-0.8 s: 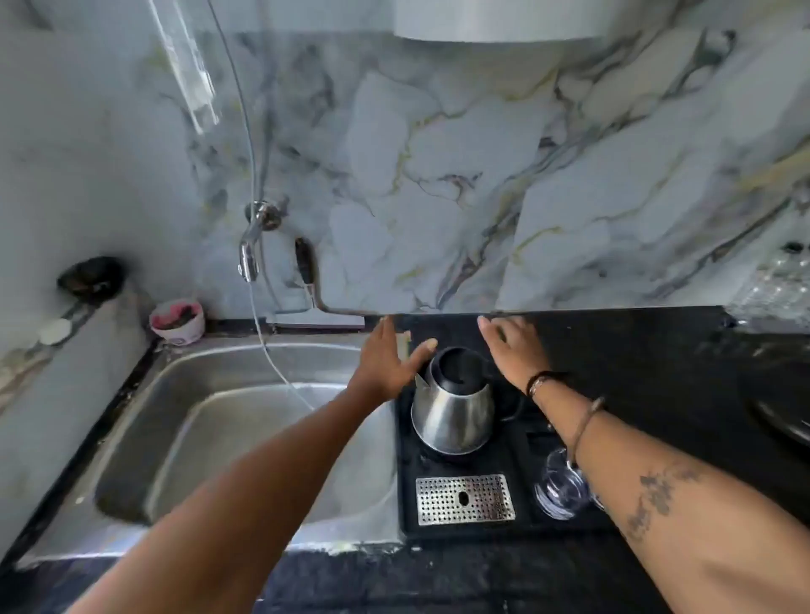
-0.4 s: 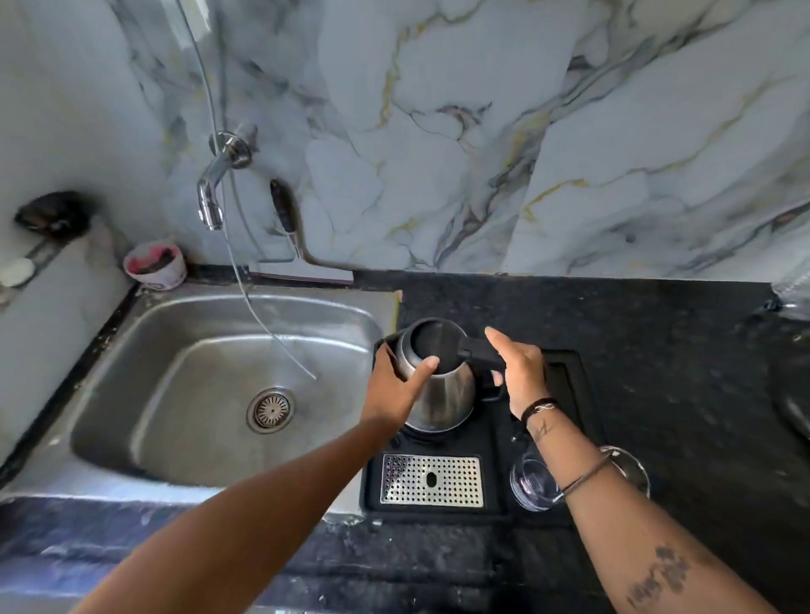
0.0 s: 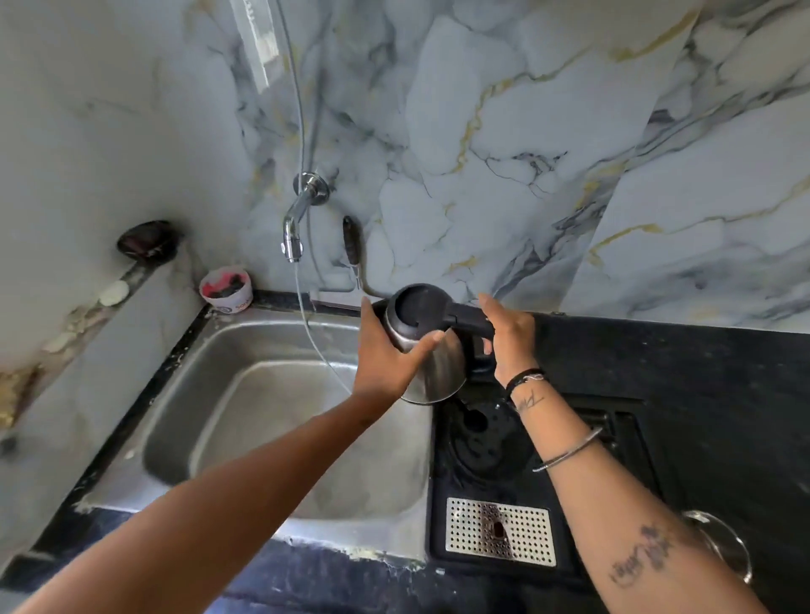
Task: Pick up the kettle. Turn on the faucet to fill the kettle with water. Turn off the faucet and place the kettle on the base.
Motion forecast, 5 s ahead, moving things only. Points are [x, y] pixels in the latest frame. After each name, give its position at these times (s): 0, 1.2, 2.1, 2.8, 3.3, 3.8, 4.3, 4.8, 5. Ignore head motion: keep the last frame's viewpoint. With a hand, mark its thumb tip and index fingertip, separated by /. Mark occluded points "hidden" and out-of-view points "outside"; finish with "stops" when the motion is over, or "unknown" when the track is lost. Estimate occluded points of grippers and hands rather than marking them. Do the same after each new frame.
stainless steel electric kettle with black lid and handle: [427, 346] [307, 330] [303, 314] [302, 317] [307, 315] [324, 324] [383, 340] [494, 369] [514, 390]
left hand: [440, 332]/[386, 301] [318, 295]/[308, 264] [307, 251]/[298, 261] [306, 245]/[298, 256] [305, 244]/[286, 256] [297, 277]/[300, 294] [376, 293]/[376, 305] [484, 318]/[478, 330] [496, 341]/[495, 350]
right hand: [476, 298]/[478, 322] [363, 299]/[358, 312] [352, 286]/[347, 292] [353, 286]/[349, 293] [360, 286]/[355, 292] [382, 288]/[378, 299] [460, 303]/[451, 308] [566, 331]/[561, 344] [580, 350]/[577, 371]

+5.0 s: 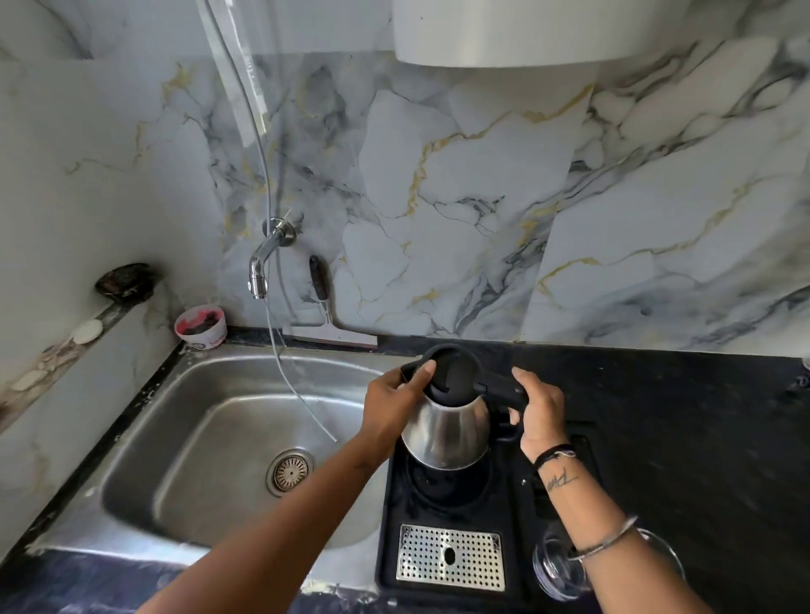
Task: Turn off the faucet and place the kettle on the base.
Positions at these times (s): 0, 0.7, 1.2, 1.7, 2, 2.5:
stainless steel electric kettle with black lid and handle: [448, 410] [459, 431] [461, 436] [459, 447] stops
left hand: [431, 364]/[433, 373] [440, 370]/[436, 392] [440, 390]/[438, 405] [445, 395]/[414, 397] [487, 460]/[456, 380] [480, 450]/[448, 377]
right hand: [512, 371]/[509, 391] [520, 396]/[520, 417] [516, 396]/[518, 416] [514, 404]/[515, 427] [515, 405]/[515, 428] [519, 403]/[524, 427]

